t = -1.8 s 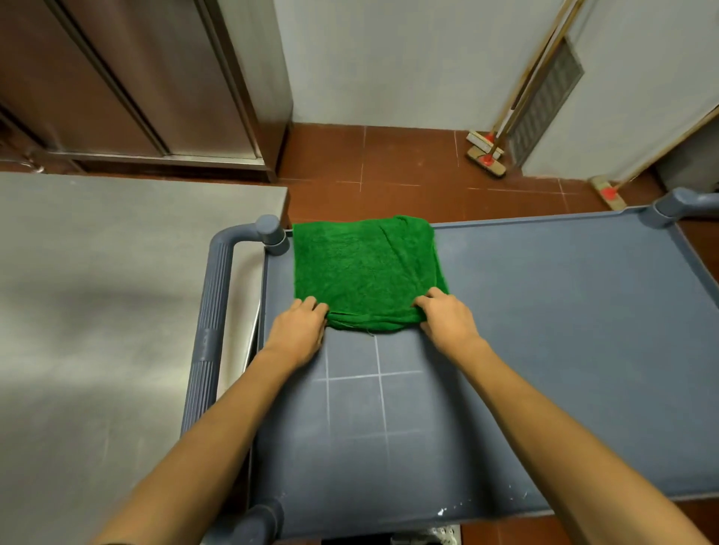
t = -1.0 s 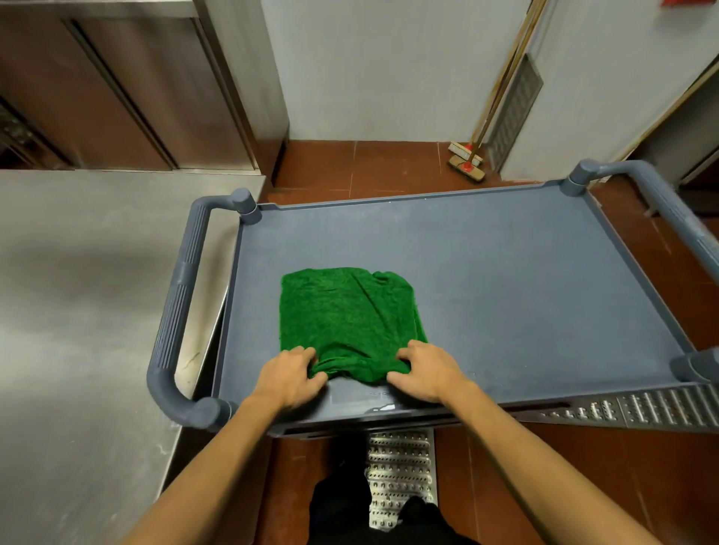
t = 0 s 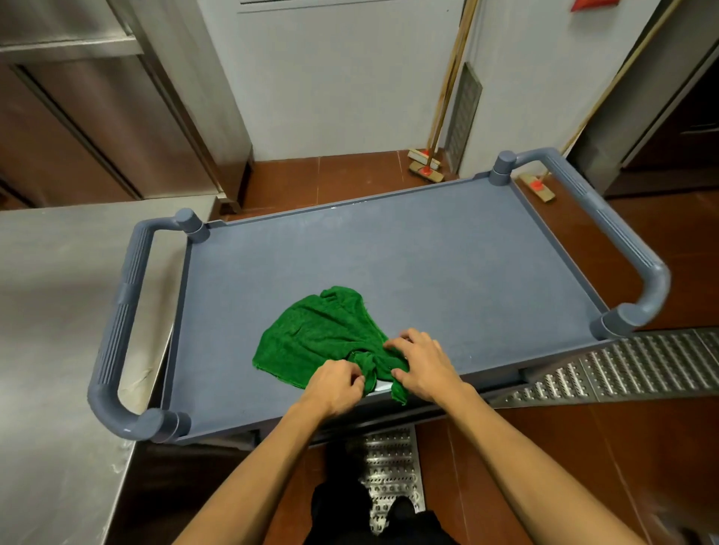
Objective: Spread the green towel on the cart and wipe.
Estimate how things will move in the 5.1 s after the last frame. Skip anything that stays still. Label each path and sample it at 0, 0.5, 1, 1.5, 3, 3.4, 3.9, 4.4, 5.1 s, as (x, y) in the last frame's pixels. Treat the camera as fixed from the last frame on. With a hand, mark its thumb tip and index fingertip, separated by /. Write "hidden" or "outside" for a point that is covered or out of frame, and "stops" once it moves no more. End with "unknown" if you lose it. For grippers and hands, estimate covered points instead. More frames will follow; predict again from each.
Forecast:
green towel: (328, 339) (320, 335) (356, 335) (445, 318) (512, 281) (503, 244) (497, 222) (513, 256) (516, 317)
left hand: (361, 378)/(354, 390) (371, 382)/(364, 376) (408, 371)/(397, 363) (491, 351)/(481, 344) (533, 292)/(505, 266) (517, 247)/(500, 228) (502, 229)/(494, 209) (507, 260)/(502, 250) (520, 338)/(505, 317)
right hand: (393, 371)/(385, 343) (382, 375)/(353, 335) (414, 364)/(392, 328) (508, 343)/(481, 311) (537, 325)/(537, 281) (532, 275)/(527, 240) (532, 244)/(520, 212) (550, 286)/(532, 256) (561, 335)/(538, 319)

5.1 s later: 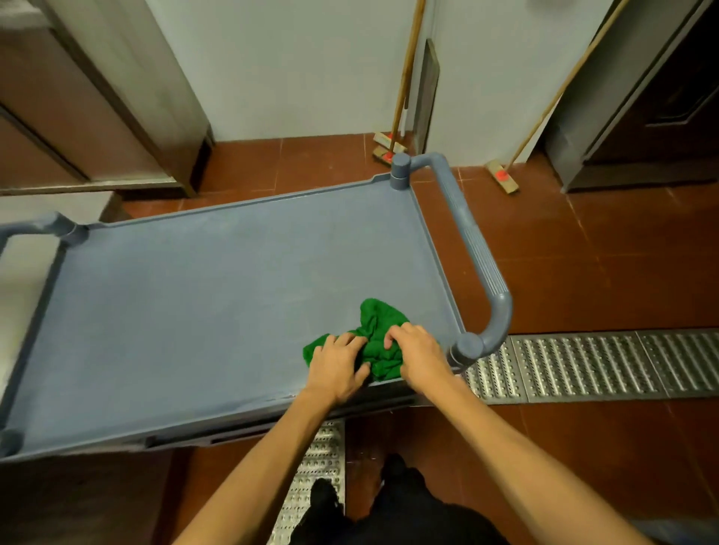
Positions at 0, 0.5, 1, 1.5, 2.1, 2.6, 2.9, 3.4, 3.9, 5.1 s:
green towel: (368, 342) (293, 368) (217, 385) (177, 410) (181, 543) outside outside outside outside outside
left hand: (368, 363)/(364, 339) (285, 392)/(280, 371) (201, 410)/(200, 389) (167, 428)/(142, 415) (135, 527)/(128, 475) outside outside outside outside outside
right hand: (409, 362)/(388, 345) (322, 396)/(306, 375) (246, 405)/(227, 389) (217, 419)/(190, 363) (181, 539)/(200, 456) outside outside outside outside outside

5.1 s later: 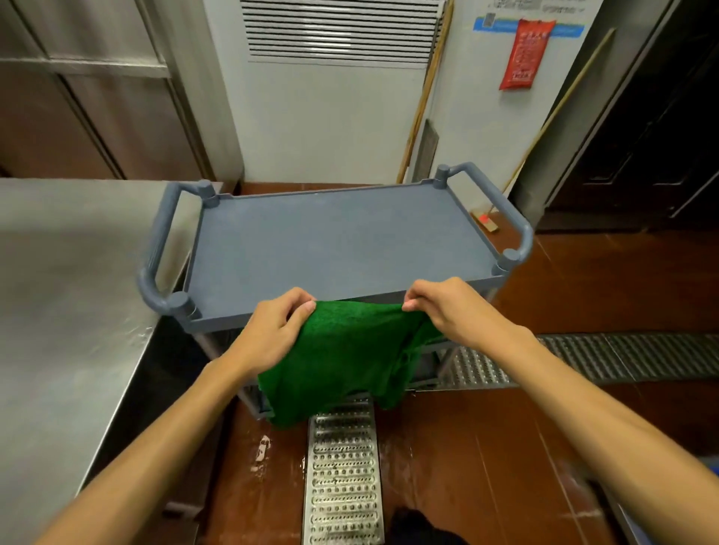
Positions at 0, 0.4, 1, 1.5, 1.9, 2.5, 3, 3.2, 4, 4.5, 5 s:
green towel: (346, 356) (337, 352) (347, 342) (337, 360) (325, 369) (316, 344) (293, 273) (295, 290) (299, 300) (301, 318) (304, 337)
left hand: (313, 304)/(315, 312) (307, 321)/(306, 318) (321, 350)/(299, 345) (309, 368)/(303, 349) (302, 361)/(293, 362) (280, 322)/(276, 316) (267, 289)/(265, 284) (270, 310)/(273, 301) (269, 320)/(270, 310) (274, 344)/(271, 335) (272, 360)/(274, 359)
right hand: (407, 302)/(410, 304) (374, 319)/(383, 313) (391, 330)/(394, 317) (367, 339)/(366, 335) (344, 365)/(343, 356) (329, 317)/(323, 315) (318, 286)/(319, 272) (324, 301)/(318, 288) (328, 307)/(320, 300) (331, 325)/(327, 316) (336, 341)/(333, 331)

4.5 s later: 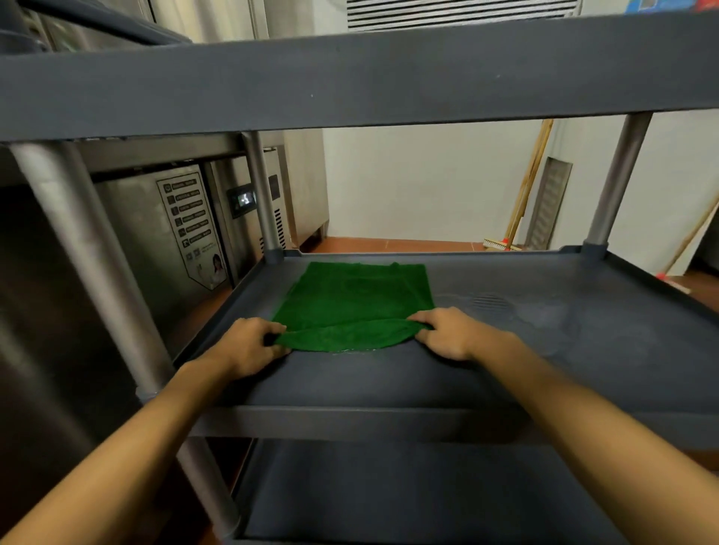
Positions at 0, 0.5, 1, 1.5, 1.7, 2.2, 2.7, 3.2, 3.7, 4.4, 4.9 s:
green towel: (354, 306) (351, 331) (351, 364) (335, 407) (335, 367) (354, 317) (362, 324) (358, 325) (357, 340) (360, 381) (397, 340)
left hand: (286, 349)/(287, 334) (267, 372)/(270, 370) (259, 373)/(243, 382) (228, 394)/(218, 403) (220, 326)/(215, 334) (263, 251)/(260, 253) (283, 300)/(297, 296) (308, 343)/(304, 340) (298, 359)/(290, 362) (278, 385)/(268, 392) (312, 304)/(307, 309)
right hand: (417, 329)/(408, 316) (429, 355)/(421, 337) (449, 362)/(434, 341) (455, 371)/(460, 381) (448, 310)/(439, 327) (422, 242)/(420, 246) (429, 299)/(420, 286) (425, 335)/(399, 319) (435, 344)/(409, 336) (441, 415)/(420, 386) (498, 325)/(470, 311)

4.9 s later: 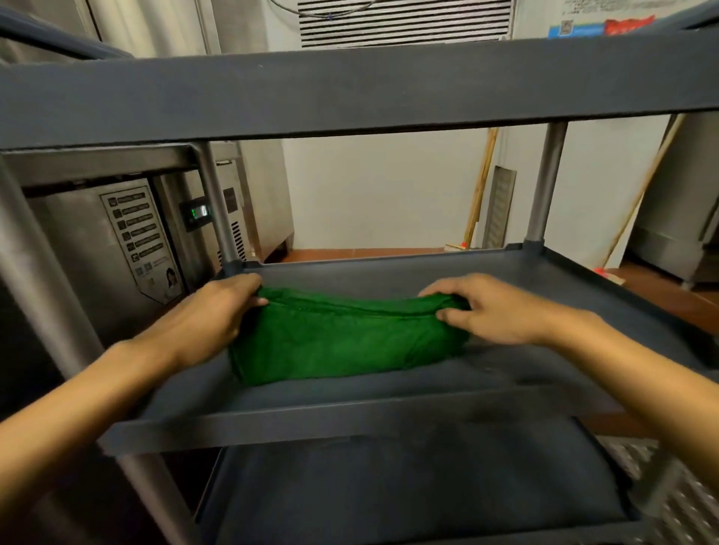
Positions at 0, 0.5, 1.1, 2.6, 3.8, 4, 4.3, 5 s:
green towel: (348, 335) (427, 278) (443, 224) (442, 291) (452, 339) (452, 350) (448, 362) (448, 316)
left hand: (264, 307)/(259, 312) (345, 248)/(348, 244) (387, 220)/(393, 213) (397, 295)/(398, 291) (389, 347)/(386, 355) (387, 358)/(383, 366) (380, 373)/(379, 377) (362, 276)/(370, 279)
right hand: (440, 314)/(414, 303) (501, 241)/(488, 240) (508, 221)/(500, 209) (506, 301)/(477, 293) (539, 351)/(494, 342) (541, 356)/(500, 349) (541, 360)/(504, 358) (535, 266)/(500, 272)

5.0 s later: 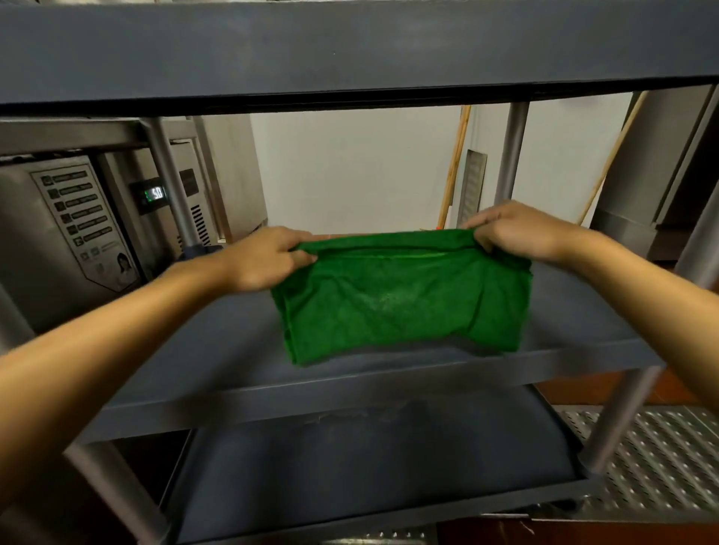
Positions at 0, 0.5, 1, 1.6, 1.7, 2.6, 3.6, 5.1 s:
green towel: (402, 292) (389, 310) (390, 318) (389, 345) (389, 350) (409, 336) (420, 329) (488, 250)
left hand: (316, 254)/(326, 257) (337, 330)/(351, 302) (328, 329)/(340, 315) (318, 364)/(333, 351) (322, 369)/(332, 365) (373, 320)/(361, 317) (369, 345)/(362, 328) (455, 254)/(462, 231)
right hand: (486, 240)/(453, 247) (447, 322)/(424, 296) (457, 322)/(428, 305) (468, 340)/(440, 332) (470, 342)/(442, 340) (465, 319)/(462, 309) (478, 338)/(468, 310) (536, 260)/(518, 235)

